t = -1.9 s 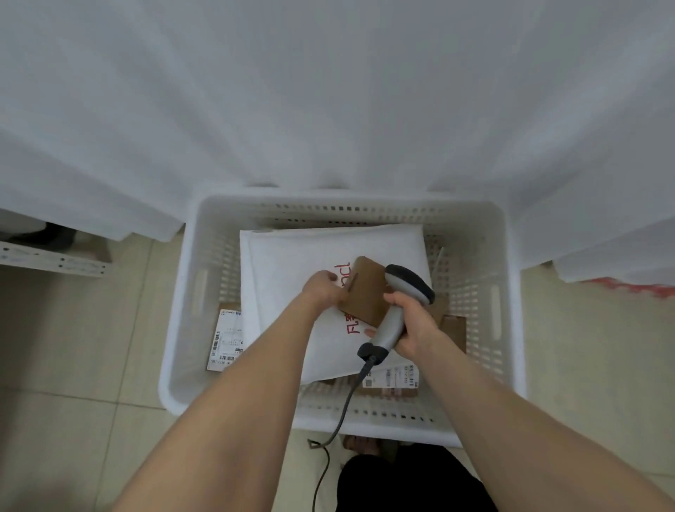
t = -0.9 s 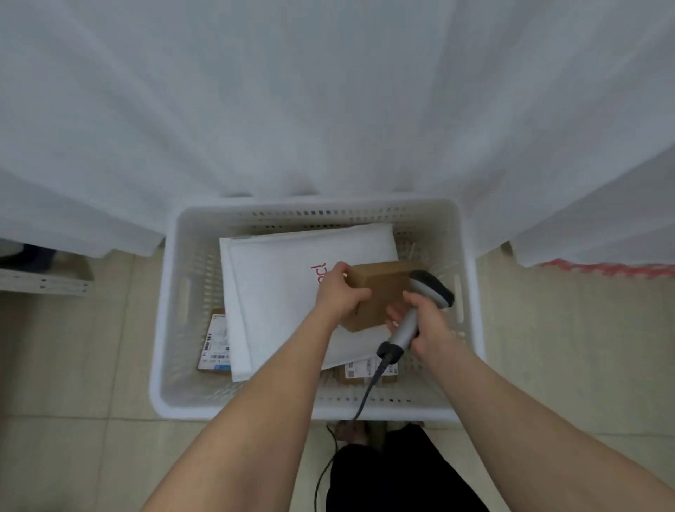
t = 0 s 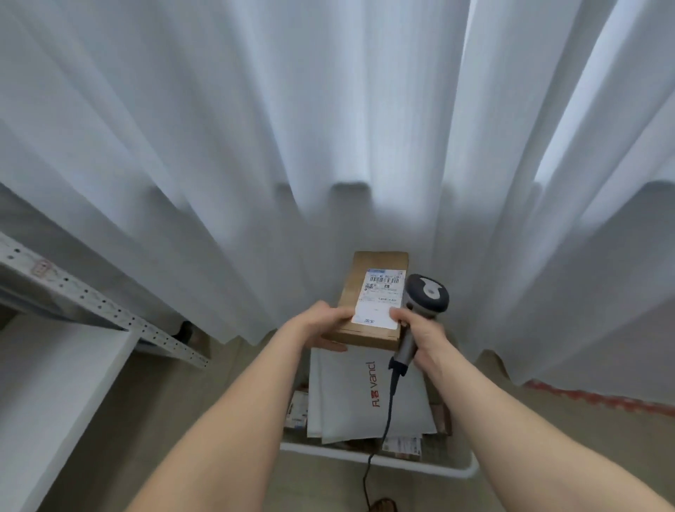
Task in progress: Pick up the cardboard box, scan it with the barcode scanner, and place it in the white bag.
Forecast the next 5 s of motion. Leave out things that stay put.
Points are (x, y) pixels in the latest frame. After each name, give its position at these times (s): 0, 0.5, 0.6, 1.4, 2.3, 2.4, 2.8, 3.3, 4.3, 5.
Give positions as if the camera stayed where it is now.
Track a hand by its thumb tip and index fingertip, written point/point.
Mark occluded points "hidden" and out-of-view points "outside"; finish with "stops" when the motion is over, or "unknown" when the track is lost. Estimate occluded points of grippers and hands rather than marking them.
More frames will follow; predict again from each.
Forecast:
small brown cardboard box: (374, 298) (322, 305) (301, 311) (140, 370) outside outside outside outside outside outside
gray corded barcode scanner: (418, 314) (412, 370) (410, 391) outside outside outside outside outside outside outside
left hand: (357, 309)/(347, 318) (301, 354)/(278, 338) (279, 366)/(258, 348) (92, 454)/(91, 427) outside outside outside outside outside outside
right hand: (386, 319)/(393, 313) (378, 362)/(377, 364) (374, 382)/(374, 385) outside outside outside outside outside outside outside

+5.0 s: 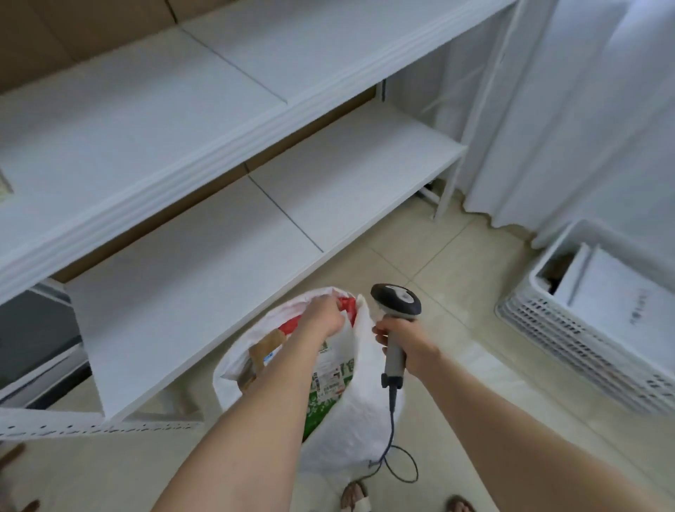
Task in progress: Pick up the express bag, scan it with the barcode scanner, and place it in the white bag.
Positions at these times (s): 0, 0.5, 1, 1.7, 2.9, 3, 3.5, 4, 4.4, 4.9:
gray corded barcode scanner: (397, 325) outside outside outside outside outside outside outside outside outside
white padded express mailer: (631, 309) (631, 309) (631, 309) (631, 309) (633, 336) (638, 335) outside outside outside outside
left hand: (338, 313)/(344, 308) (576, 239)/(570, 229) outside (672, 260)/(643, 246) (643, 304)/(611, 297) (652, 304)/(631, 299) outside outside outside outside
right hand: (377, 331)/(382, 326) (674, 258)/outside outside outside (669, 305)/(664, 311) (671, 303)/(669, 307) outside outside outside outside

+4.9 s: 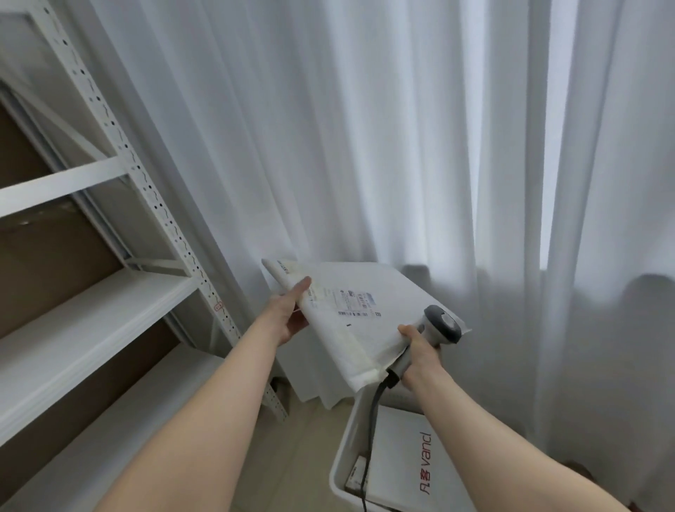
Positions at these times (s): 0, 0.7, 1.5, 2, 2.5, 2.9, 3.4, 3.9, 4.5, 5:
gray corded barcode scanner: (427, 339) (392, 312) (366, 314) (328, 318) (316, 315) (304, 314) (296, 316) (294, 311) (285, 372) outside
white padded express mailer: (361, 314) (285, 314) (230, 305) (223, 305) (207, 309) (199, 315) (194, 315) (195, 312) (139, 388) outside
left hand: (313, 283)/(314, 293) (246, 288)/(229, 305) (244, 309)/(235, 315) (244, 312)/(240, 321) (239, 315)/(239, 322) (235, 319)/(236, 325) (230, 319)/(234, 325) (231, 316)/(234, 321) (190, 384)/(190, 381) outside
right hand: (389, 330)/(404, 331) (356, 324)/(363, 311) (346, 320)/(352, 315) (308, 320)/(312, 321) (296, 318)/(302, 315) (285, 317)/(292, 315) (280, 320)/(282, 321) (279, 314)/(280, 316) (263, 371)/(271, 369) outside

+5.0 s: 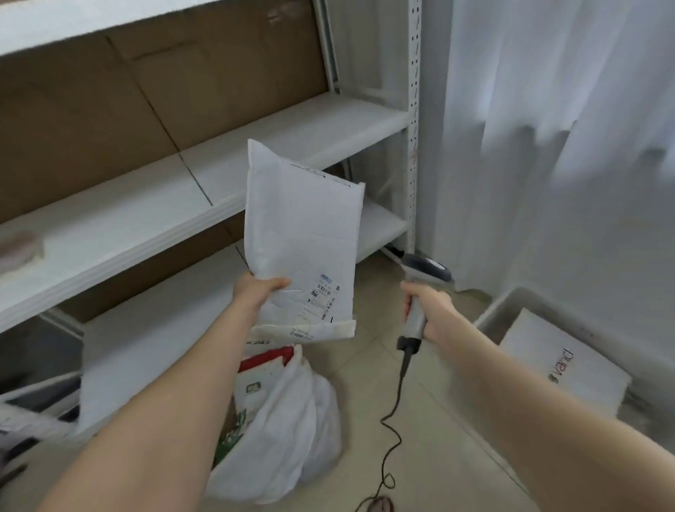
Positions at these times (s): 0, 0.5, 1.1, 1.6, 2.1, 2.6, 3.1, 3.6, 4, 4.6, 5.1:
gray corded barcode scanner: (421, 293) (274, 337) (277, 400) (285, 422) (296, 423) (276, 391) (276, 373) (271, 401) (276, 390) (308, 356) (318, 358)
white padded express mailer: (302, 249) (119, 324) (135, 353) (183, 378) (178, 371) (178, 371) (178, 371) (178, 371) (178, 371) (220, 351) (239, 362)
large white woven sack: (274, 428) (274, 428) (274, 428) (237, 443) (244, 451) (227, 434) (220, 418) (232, 445) (233, 430) (256, 429) (270, 421)
left hand: (292, 280)/(274, 275) (181, 344)/(169, 333) (205, 389)/(203, 382) (233, 417)/(211, 391) (187, 418)/(159, 414) (158, 384)/(166, 380) (143, 366)/(150, 363) (185, 386)/(189, 362) (216, 421)/(236, 413) (268, 354)/(266, 338) (286, 368)/(298, 353)
right hand: (398, 289)/(404, 294) (257, 327)/(262, 337) (259, 391)/(274, 397) (277, 422)/(285, 421) (285, 428)/(296, 426) (265, 404)/(265, 400) (264, 387)/(267, 380) (260, 415)/(264, 408) (267, 389)/(271, 390) (297, 361)/(304, 358) (309, 364)/(310, 360)

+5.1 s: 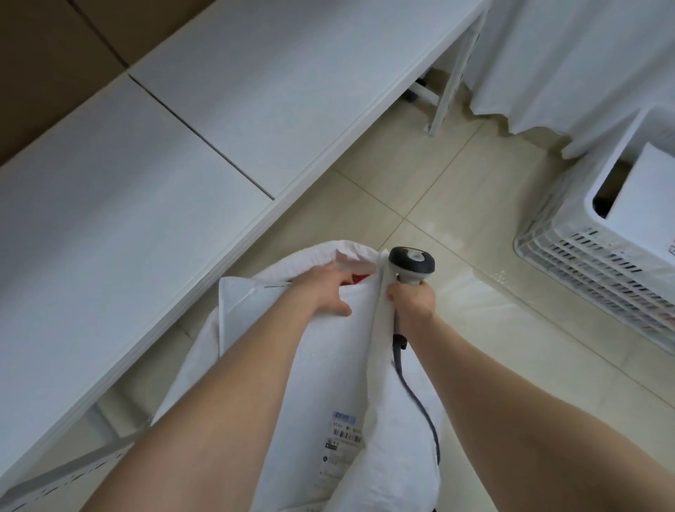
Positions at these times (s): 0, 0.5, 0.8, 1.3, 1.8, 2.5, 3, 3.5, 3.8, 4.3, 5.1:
gray corded barcode scanner: (408, 281) (376, 271) (278, 316) (250, 354) (312, 390) (438, 424) (465, 469) outside outside (320, 468) (398, 473)
white padded express mailer: (316, 385) (260, 458) (193, 485) (184, 477) (228, 498) (228, 498) (228, 498) (228, 498) outside (227, 440) outside
large white woven sack: (337, 396) (309, 421) (314, 402) (273, 423) (295, 420) (248, 505) outside outside outside (250, 439) (255, 417)
left hand: (351, 309)/(356, 275) (265, 321)/(271, 295) (213, 330)/(199, 314) (144, 311)/(147, 315) (183, 455)/(160, 458) (39, 429)/(82, 428) outside outside (135, 475)/(165, 405) outside/(229, 462) (157, 480)/(138, 416)
right hand: (393, 295)/(393, 287) (367, 291)/(369, 278) (266, 342)/(274, 328) (239, 376)/(252, 362) (295, 411)/(314, 394) (393, 440)/(396, 439) (418, 486)/(424, 465) outside/(264, 510) outside (289, 462)/(286, 455) (372, 481)/(374, 484)

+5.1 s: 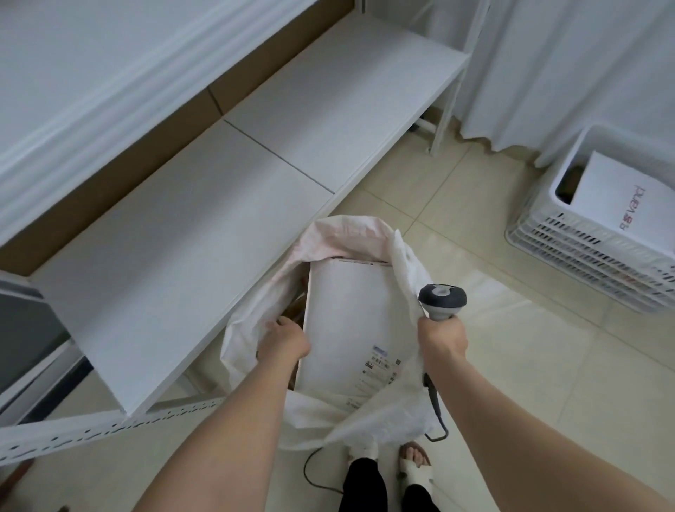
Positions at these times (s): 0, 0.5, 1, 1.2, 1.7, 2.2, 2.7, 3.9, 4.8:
gray corded barcode scanner: (441, 317) (461, 332) outside outside outside outside outside outside outside
white padded express mailer: (353, 333) (408, 318) (408, 318) hidden hidden hidden hidden hidden hidden
white padded express mailer: (628, 204) (628, 204) (628, 204) (628, 204) (628, 204) (628, 204) (632, 205) outside outside
left hand: (295, 345)/(275, 316) (363, 339)/(352, 325) (591, 236)/(570, 213) outside outside outside (668, 156)/(636, 144) outside outside
right hand: (426, 324)/(427, 326) (440, 332)/(450, 332) outside outside outside outside outside outside outside

